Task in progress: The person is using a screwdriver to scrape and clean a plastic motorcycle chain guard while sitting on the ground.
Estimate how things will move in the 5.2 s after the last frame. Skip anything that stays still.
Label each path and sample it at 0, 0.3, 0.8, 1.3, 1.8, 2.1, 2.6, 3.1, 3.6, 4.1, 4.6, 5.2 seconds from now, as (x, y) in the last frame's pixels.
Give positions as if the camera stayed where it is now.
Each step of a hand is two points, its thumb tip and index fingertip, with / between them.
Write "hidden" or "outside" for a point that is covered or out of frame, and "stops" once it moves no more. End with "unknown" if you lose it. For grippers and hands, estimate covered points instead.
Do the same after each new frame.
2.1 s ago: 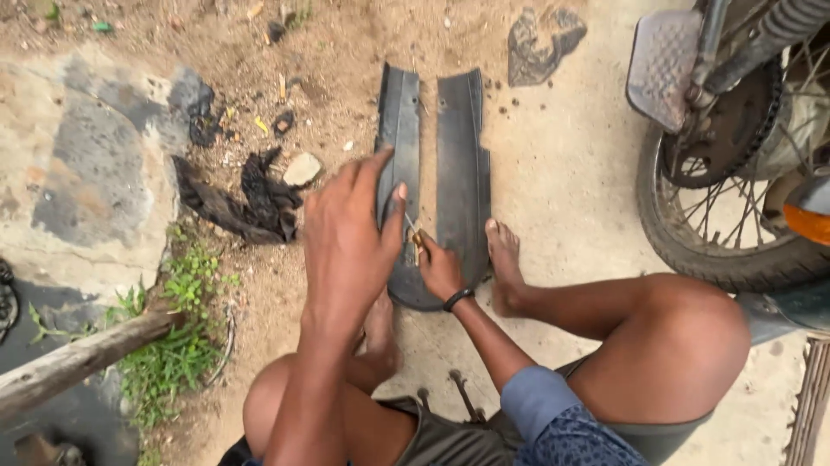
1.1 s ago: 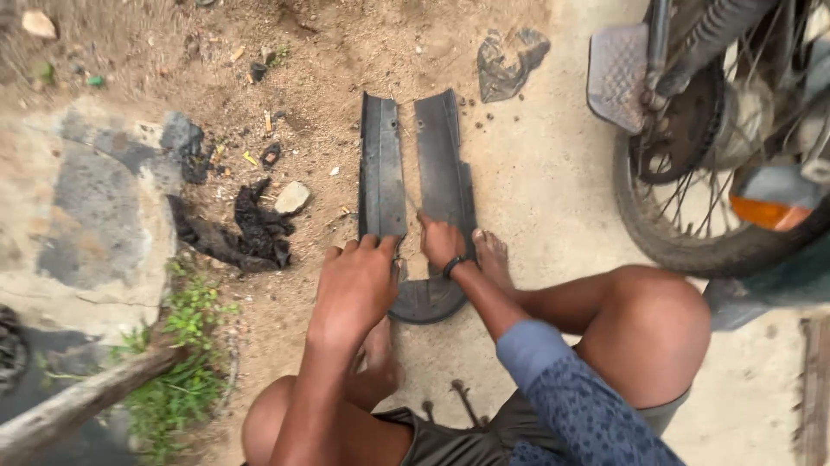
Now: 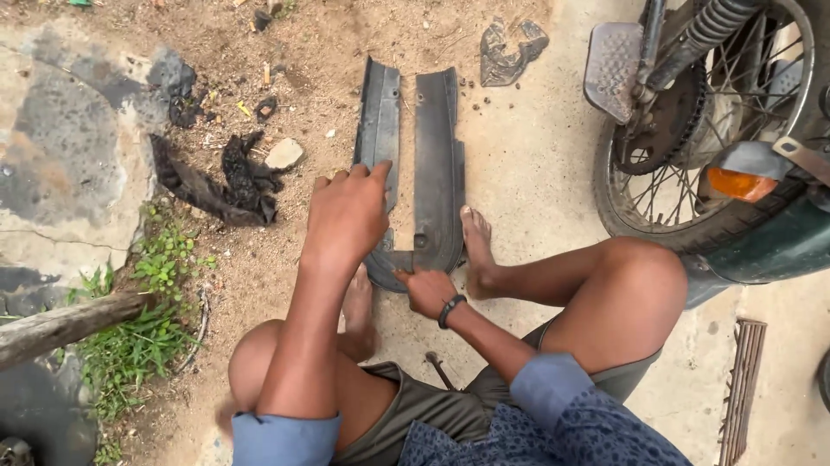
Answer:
screwdriver with amber handle: (397, 272) (393, 270) (404, 246) (427, 283) (397, 272) (403, 273) (413, 275) (427, 261) (412, 260) (421, 270) (431, 280) (429, 285)
left hand: (368, 201)/(382, 162) (376, 197)/(378, 165) (387, 194)/(386, 164) (393, 191)/(386, 166) (395, 192)/(387, 167) (391, 189)/(390, 167) (387, 190)/(389, 161) (384, 193)/(376, 168) (380, 195)/(383, 172) (376, 189)/(378, 171) (380, 194)/(383, 177) (387, 197)/(385, 179)
right hand: (418, 292)/(396, 269) (414, 287)/(393, 265) (421, 266)/(397, 248) (450, 289)/(422, 286) (411, 281)/(393, 268) (408, 257)/(409, 255) (417, 276)/(411, 272) (440, 269)/(427, 269) (421, 269)/(409, 263) (408, 236)/(416, 231) (420, 259)/(442, 220) (445, 294)/(430, 281)

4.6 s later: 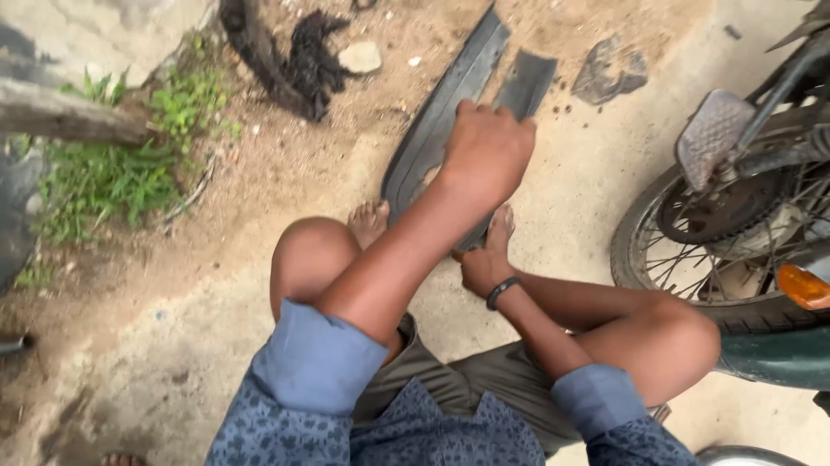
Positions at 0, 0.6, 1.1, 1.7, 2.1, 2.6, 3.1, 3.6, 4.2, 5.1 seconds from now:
screwdriver with amber handle: (456, 255) (450, 258) (474, 247) (479, 248) (482, 253) (472, 257) (451, 269) (457, 265) (440, 268) (469, 261)
left hand: (505, 153)/(514, 138) (508, 159)/(512, 141) (513, 162)/(518, 143) (512, 162)/(517, 141) (506, 169)/(514, 140) (509, 166)/(515, 137) (513, 170)/(518, 147) (511, 171)/(519, 142) (512, 175)/(520, 147) (514, 192)/(528, 152)
right hand: (458, 230)/(494, 204) (463, 274)/(451, 255) (467, 239)/(499, 199) (474, 249)/(485, 208) (475, 252)/(501, 205) (471, 261)/(483, 223) (450, 277)/(446, 265) (463, 277)/(457, 269) (447, 282)/(446, 276) (469, 282)/(469, 279)

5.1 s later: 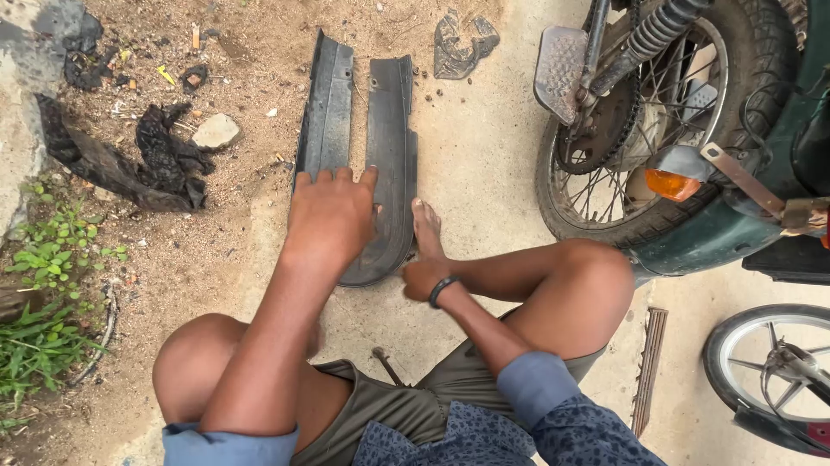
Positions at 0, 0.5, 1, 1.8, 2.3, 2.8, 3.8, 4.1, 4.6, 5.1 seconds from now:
screwdriver with amber handle: (403, 271) (372, 300) (417, 254) (414, 251) (419, 241) hidden hidden hidden (332, 146) (334, 100)
left hand: (371, 213)/(369, 170) (373, 209)/(369, 170) (369, 206)/(369, 166) (375, 204)/(372, 163) (379, 201)/(370, 160) (369, 202)/(372, 162) (372, 176)/(357, 142) (350, 150)/(328, 108) (281, 86)/(279, 56) (290, 78)/(285, 46)
right hand: (411, 290)/(411, 286) (386, 308)/(377, 301) (425, 280)/(430, 278) (418, 263)/(420, 200) (431, 262)/(426, 203) (425, 250)/(423, 203) (347, 275)/(350, 270) (338, 241)/(344, 233) (343, 164)/(341, 156) (344, 126)/(339, 108)

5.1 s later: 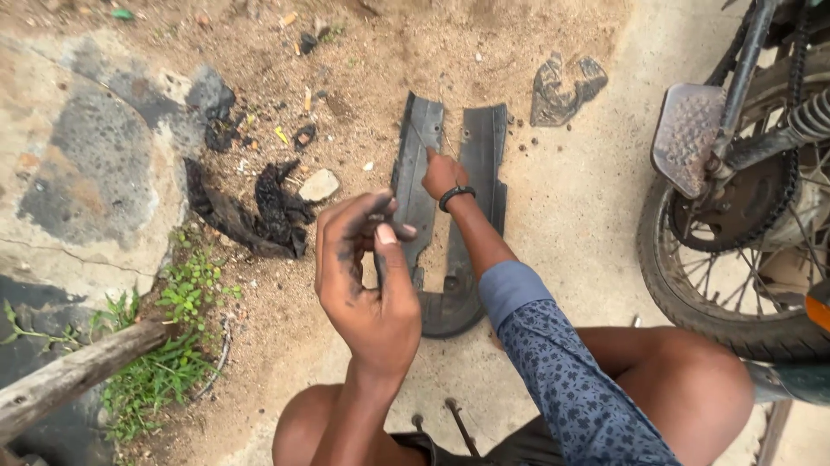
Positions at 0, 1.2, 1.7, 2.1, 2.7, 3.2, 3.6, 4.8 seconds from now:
screwdriver with amber handle: (425, 146) (502, 302) (496, 253) (511, 186) (513, 132) (507, 239) (488, 325) (490, 250)
left hand: (388, 225)/(385, 195) (464, 291)/(475, 264) (498, 274)/(512, 238) (473, 238)/(475, 196) (470, 236)/(473, 193) (475, 255)/(481, 211) (463, 253)/(466, 214) (466, 253)/(464, 210)
right hand: (434, 173)/(430, 153) (504, 326)/(500, 283) (502, 279)/(499, 252) (517, 202)/(515, 192) (520, 147)/(513, 137) (513, 245)/(509, 243) (492, 325)/(511, 268) (502, 266)/(500, 237)

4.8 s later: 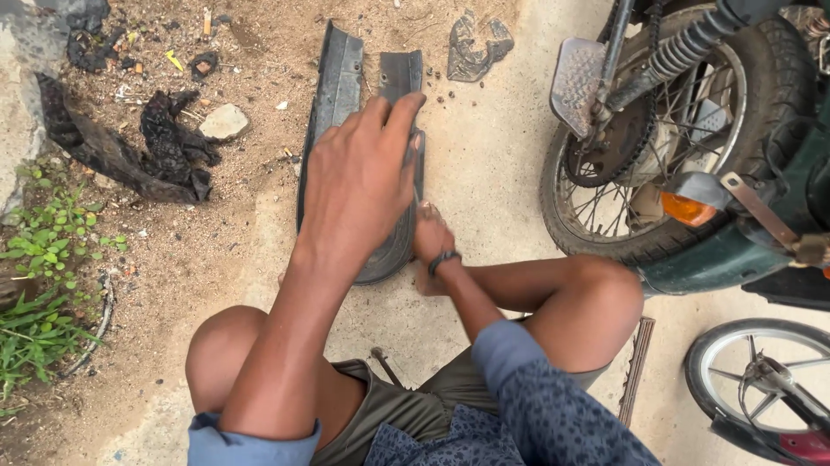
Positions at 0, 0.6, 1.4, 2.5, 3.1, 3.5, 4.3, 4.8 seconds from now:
screwdriver with amber handle: (418, 202) hidden hidden hidden (410, 210) (406, 201) (411, 188) (415, 179)
left hand: (409, 146)/(408, 98) (419, 145)/(417, 96) (422, 159)/(427, 108) (388, 188)/(398, 142) (401, 189)/(399, 146) (414, 198)/(421, 150) (412, 195)/(426, 154) (412, 202)/(427, 160)
right hand: (429, 217)/(427, 189) (430, 233)/(432, 233) (427, 236)/(421, 219) (395, 242)/(404, 223) (408, 230)/(408, 218) (410, 222)/(407, 200) (404, 189)/(419, 181) (413, 190)/(427, 185)

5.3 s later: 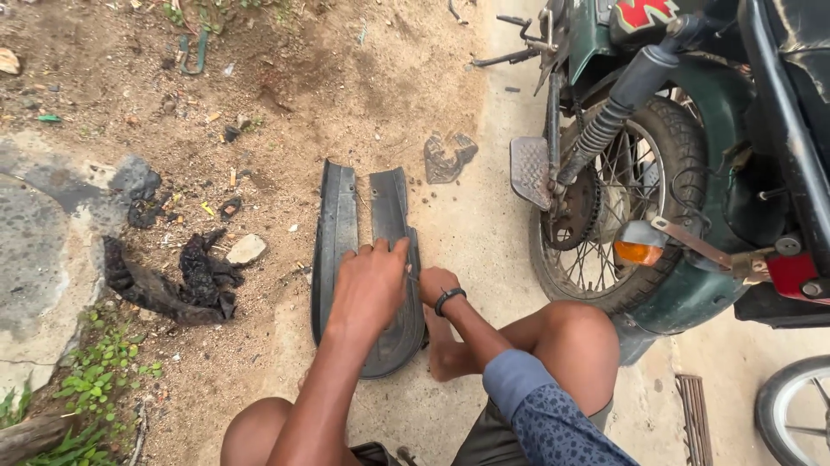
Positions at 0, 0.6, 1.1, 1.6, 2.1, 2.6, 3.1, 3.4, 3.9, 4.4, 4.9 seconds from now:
screwdriver with amber handle: (415, 276) (414, 279) (412, 268) (410, 277) (414, 277) (416, 262) (417, 268) (424, 268) (421, 270) (418, 267) (416, 298)
left hand: (392, 272)/(399, 242) (392, 273)/(401, 241) (397, 279)/(398, 249) (400, 278)/(403, 246) (392, 269)/(391, 241) (384, 263)/(383, 234) (373, 263)/(378, 232) stops
right hand: (420, 284)/(427, 287) (426, 294)/(426, 292) (422, 287)/(419, 277) (422, 293)/(416, 278) (420, 304)/(418, 289) (424, 280)/(422, 263) (423, 277)/(419, 268) (429, 274)/(426, 265) (432, 273)/(419, 272) (428, 273)/(419, 272) (428, 281)/(424, 297)

